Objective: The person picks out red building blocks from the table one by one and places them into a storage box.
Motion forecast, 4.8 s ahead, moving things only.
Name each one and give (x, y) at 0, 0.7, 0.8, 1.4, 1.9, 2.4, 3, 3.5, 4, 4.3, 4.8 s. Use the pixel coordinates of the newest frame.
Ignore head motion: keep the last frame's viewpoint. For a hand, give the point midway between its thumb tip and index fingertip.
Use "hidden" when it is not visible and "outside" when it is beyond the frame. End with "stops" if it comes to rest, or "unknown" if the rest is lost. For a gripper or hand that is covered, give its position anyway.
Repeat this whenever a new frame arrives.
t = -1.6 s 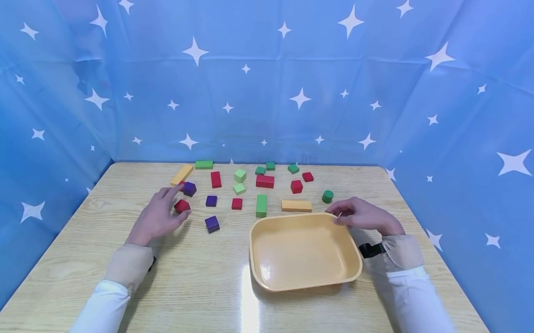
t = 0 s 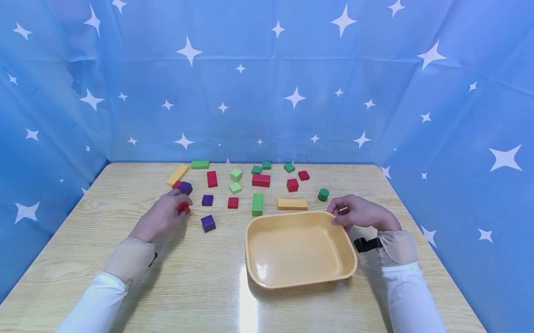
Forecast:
red cube block: (184, 208) (205, 205) (207, 206) (225, 209) (248, 219) (265, 231) (268, 243) stops
left hand: (195, 210) (215, 210) (218, 210) (236, 214) (257, 224) (273, 237) (276, 249) (275, 252) (284, 251) (289, 250) (283, 232)

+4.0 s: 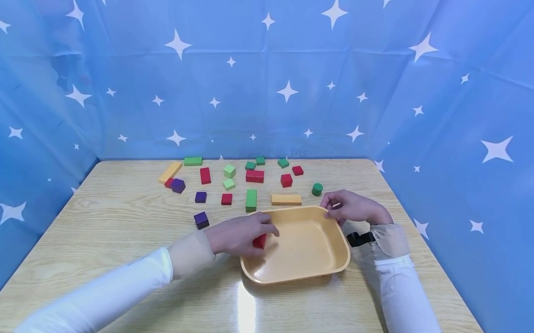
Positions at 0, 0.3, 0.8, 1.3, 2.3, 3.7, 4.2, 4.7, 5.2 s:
left hand: (278, 246) (282, 245) (276, 228) (253, 201) (195, 184) (178, 188) (176, 190) (176, 181) (179, 179)

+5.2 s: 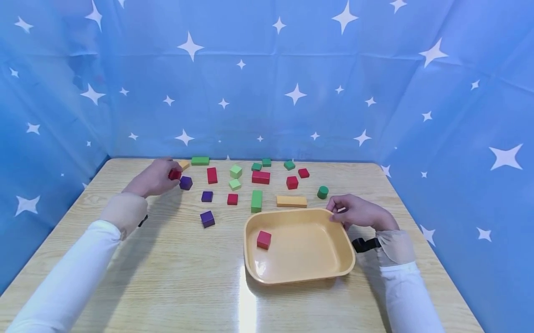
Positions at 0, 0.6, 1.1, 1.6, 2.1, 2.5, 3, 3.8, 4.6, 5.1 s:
red square block: (174, 174) (198, 177) (223, 190) (246, 212) (266, 240) (272, 260) (272, 270) (268, 265) (267, 266) (261, 266)
left hand: (187, 177) (209, 181) (234, 196) (256, 219) (275, 247) (279, 265) (277, 273) (267, 269) (271, 272) (293, 263)

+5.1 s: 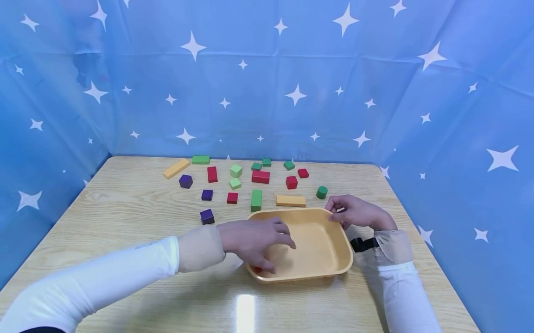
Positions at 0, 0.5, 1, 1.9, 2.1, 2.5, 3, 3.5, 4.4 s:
left hand: (292, 261) (292, 231) (273, 199) (236, 173) (232, 172) (232, 174) (228, 178) (223, 179) (227, 175)

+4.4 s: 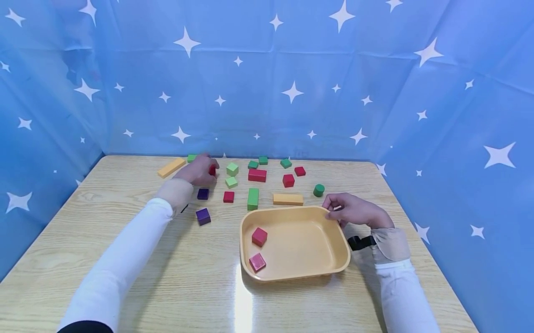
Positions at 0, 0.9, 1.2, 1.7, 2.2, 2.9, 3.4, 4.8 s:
red rectangular block: (212, 170) (235, 177) (244, 182) (261, 191) (275, 204) (280, 233) (276, 242) (275, 240)
left hand: (223, 174) (247, 181) (256, 186) (272, 195) (287, 211) (292, 241) (284, 250) (284, 211)

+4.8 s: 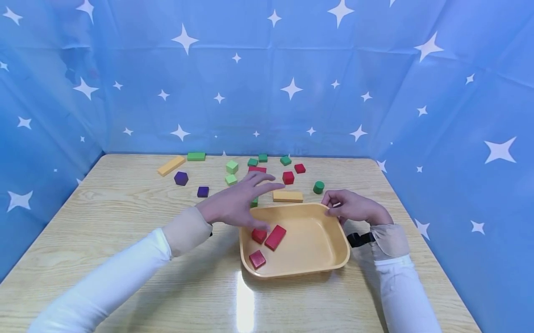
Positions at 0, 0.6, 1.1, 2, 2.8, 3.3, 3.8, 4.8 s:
red square block: (228, 194) (228, 194) (228, 194) (227, 195) (226, 191) (240, 190) (256, 201) (281, 233)
left hand: (284, 208) (254, 186) (246, 192) (243, 200) (238, 196) (253, 196) (270, 208) (292, 241)

